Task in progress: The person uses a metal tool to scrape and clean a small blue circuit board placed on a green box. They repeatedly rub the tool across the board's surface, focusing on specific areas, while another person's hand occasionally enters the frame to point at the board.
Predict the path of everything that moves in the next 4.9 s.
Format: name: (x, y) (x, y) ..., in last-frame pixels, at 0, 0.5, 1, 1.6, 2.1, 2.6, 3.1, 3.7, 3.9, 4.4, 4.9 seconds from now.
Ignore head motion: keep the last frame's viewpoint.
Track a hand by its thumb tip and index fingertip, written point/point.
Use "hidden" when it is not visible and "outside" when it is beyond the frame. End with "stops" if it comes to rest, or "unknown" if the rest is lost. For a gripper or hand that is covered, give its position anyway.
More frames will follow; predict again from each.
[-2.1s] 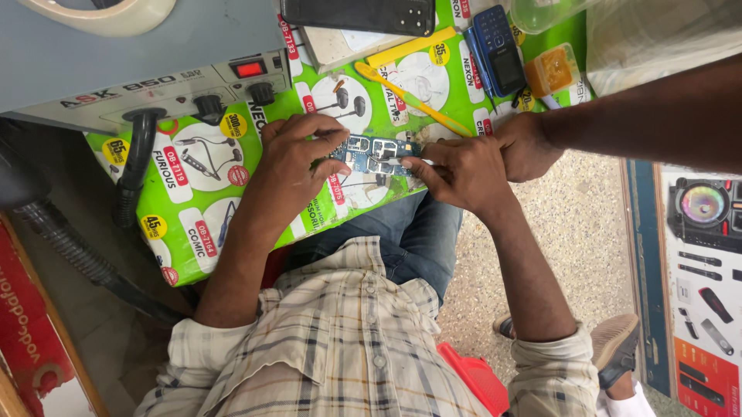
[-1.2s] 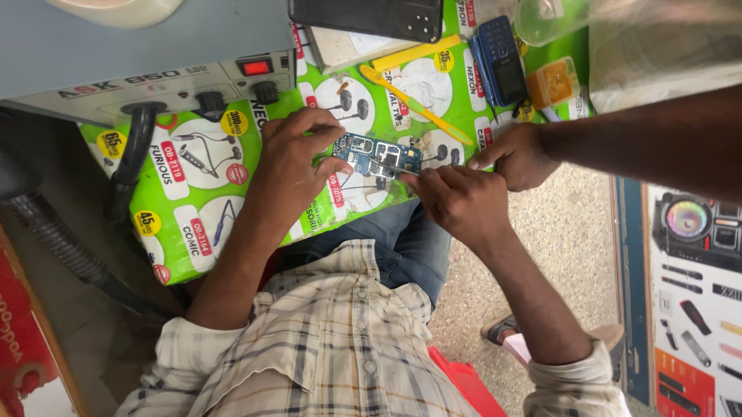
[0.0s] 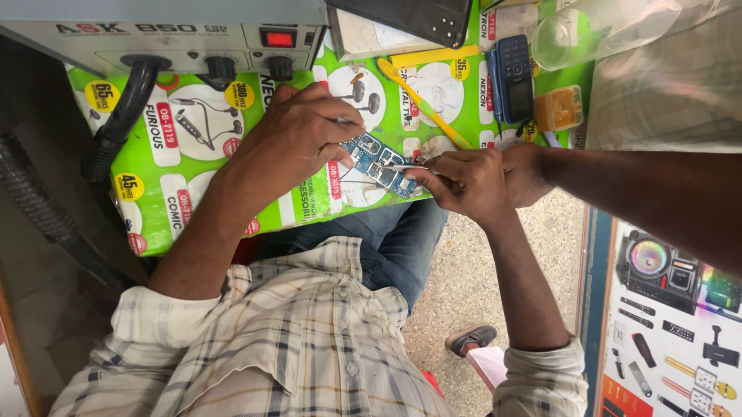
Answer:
metal tweezers: (413, 168) (408, 178) (410, 182) (414, 180) (404, 173) (410, 161) (400, 179) (404, 176) (402, 179) (402, 190) (399, 188)
left hand: (346, 166)/(355, 143) (350, 163)/(361, 132) (351, 163)/(362, 126) (354, 162)/(362, 127) (355, 162)/(363, 124) (354, 163)/(363, 121) (354, 164)/(363, 124) (358, 167)/(366, 128) stops
right hand: (410, 174)/(426, 175) (406, 183)/(427, 191) (408, 185)/(424, 195) (412, 183)/(429, 193) (405, 179)/(423, 185) (412, 170)/(434, 184) (406, 181)/(425, 216) (405, 184)/(425, 206) (409, 195)/(418, 185) (415, 206)/(404, 193) (408, 209)/(405, 195)

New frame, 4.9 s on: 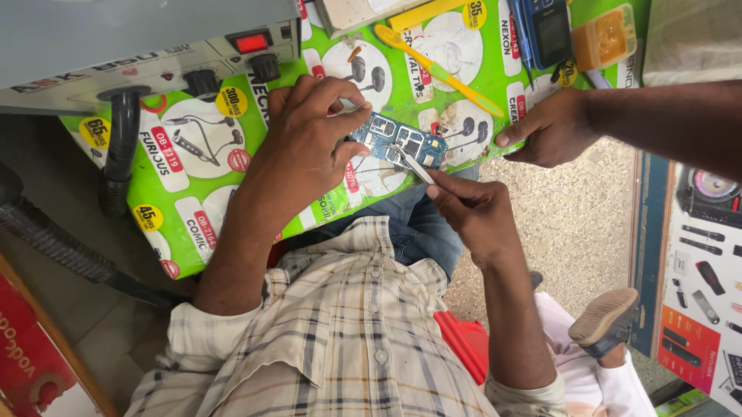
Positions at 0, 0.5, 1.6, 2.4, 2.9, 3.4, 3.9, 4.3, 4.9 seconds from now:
metal tweezers: (419, 169) (402, 176) (405, 183) (407, 178) (401, 180) (409, 186) (410, 182) (409, 181) (414, 175)
right hand: (431, 191)/(427, 175) (424, 212)/(415, 182) (411, 207)/(415, 185) (415, 205)/(419, 180) (415, 200)/(416, 200) (430, 202)/(417, 218) (431, 196)/(419, 213) (429, 196)/(419, 214) (431, 187)/(431, 192)

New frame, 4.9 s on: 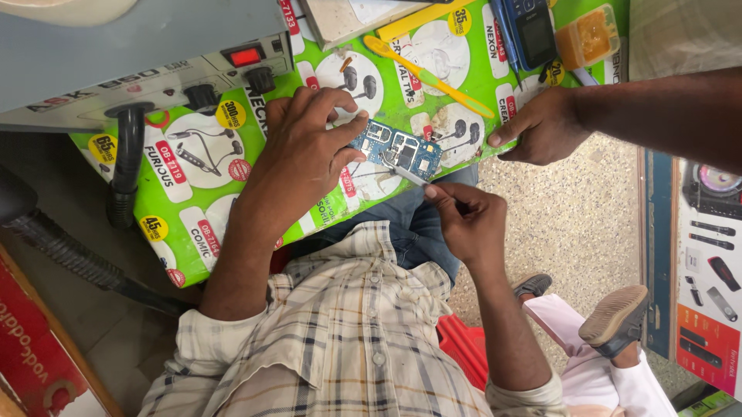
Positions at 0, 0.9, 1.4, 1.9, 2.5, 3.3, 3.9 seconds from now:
small blue circuit board: (394, 149) (397, 148) (396, 149) (399, 149) (409, 155) stops
metal tweezers: (413, 177) (412, 184) (406, 187) (412, 187) (417, 185) (416, 194) (414, 195)
left hand: (362, 164)/(365, 125) (365, 161)/(369, 123) (364, 165)/(365, 125) (366, 166)/(366, 127) (369, 162)/(376, 128) stops
right hand: (430, 189)/(430, 193) (436, 203)/(431, 196) (417, 207)/(411, 206) (419, 205)/(425, 193) (440, 199)/(441, 189) (432, 205)/(432, 196) (433, 209)/(436, 196)

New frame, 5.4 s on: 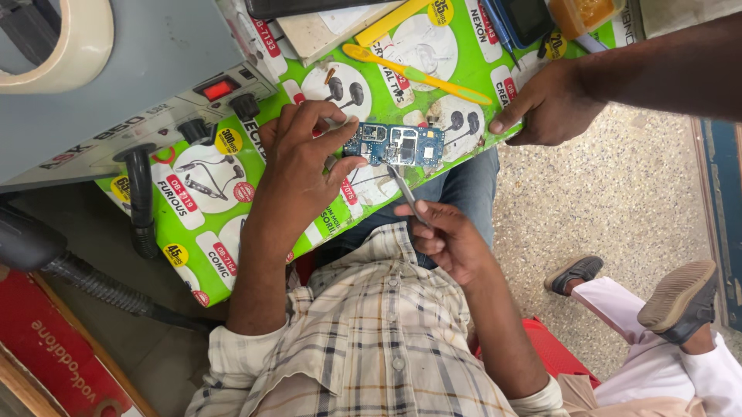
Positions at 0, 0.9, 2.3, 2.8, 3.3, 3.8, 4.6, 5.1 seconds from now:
small blue circuit board: (393, 144) (394, 153) (395, 149) (397, 150) (395, 151) (400, 154) (402, 162) (407, 154)
metal tweezers: (406, 191) (398, 192) (408, 190) (406, 191) (415, 190) (415, 192) (423, 194) (423, 195)
left hand: (364, 172)/(359, 127) (363, 172)/(364, 126) (367, 174)/(361, 131) (368, 174)/(362, 132) (367, 175)/(363, 131) (371, 178)/(366, 133) (369, 181)/(368, 141) (376, 180)/(368, 140)
right hand: (423, 204)/(402, 213) (412, 212)/(402, 212) (425, 210)/(407, 220) (420, 207)/(412, 223) (425, 207)/(429, 194) (438, 206)/(432, 190) (435, 205)/(436, 195) (429, 208)/(434, 199)

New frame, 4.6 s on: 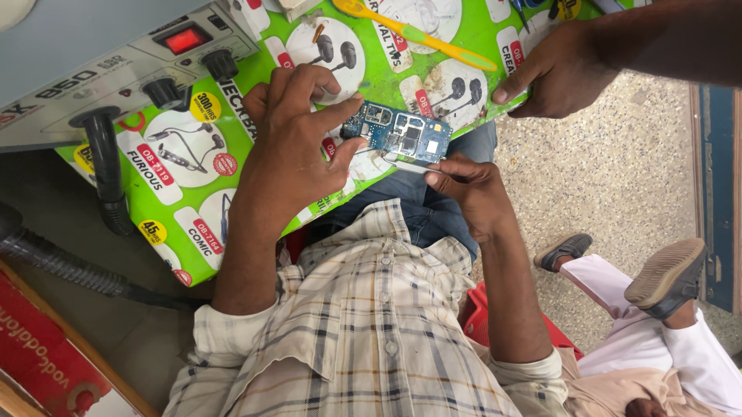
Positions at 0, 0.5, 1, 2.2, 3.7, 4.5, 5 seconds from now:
small blue circuit board: (397, 132) (402, 124) (405, 115) (399, 110) (402, 120) (401, 111) (403, 109)
metal tweezers: (417, 169) (417, 170) (415, 163) (411, 166) (404, 164) (419, 155) (416, 157)
left hand: (361, 153)/(359, 109) (369, 152)/(360, 108) (376, 154)/(358, 114) (384, 165)/(372, 120) (378, 165)/(374, 117) (383, 152)/(383, 69) (383, 153)/(379, 102)
right hand: (430, 181)/(431, 170) (423, 184)/(429, 174) (432, 197)/(433, 175) (419, 190)/(402, 193) (409, 185)/(398, 184) (436, 179)/(438, 163) (438, 173)/(409, 177)

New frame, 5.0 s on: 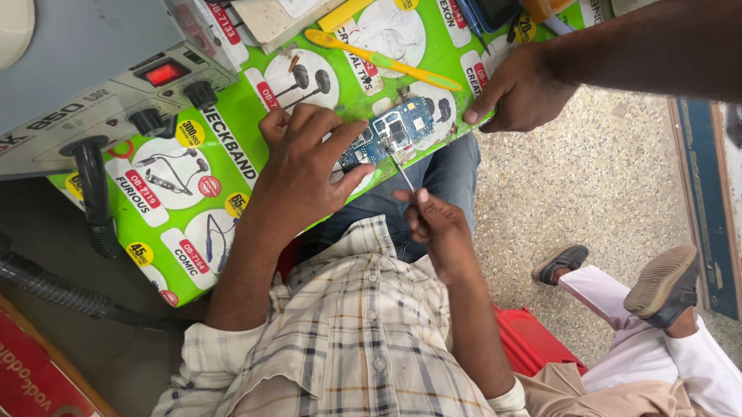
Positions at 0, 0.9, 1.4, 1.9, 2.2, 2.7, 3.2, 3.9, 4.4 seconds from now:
left hand: (369, 175)/(362, 128) (372, 176)/(365, 134) (372, 179)/(365, 135) (375, 182)/(370, 143) (377, 182)/(369, 145) (378, 185)/(368, 146) (379, 187)/(371, 146) (377, 182)/(362, 137) (372, 181)/(367, 138)
right hand: (425, 192)/(399, 197) (418, 193)/(421, 185) (425, 196)/(402, 201) (411, 198)/(405, 224) (411, 194)/(402, 224) (406, 200)/(409, 186) (406, 193)/(401, 189) (409, 192)/(388, 192) (402, 194)/(402, 197)

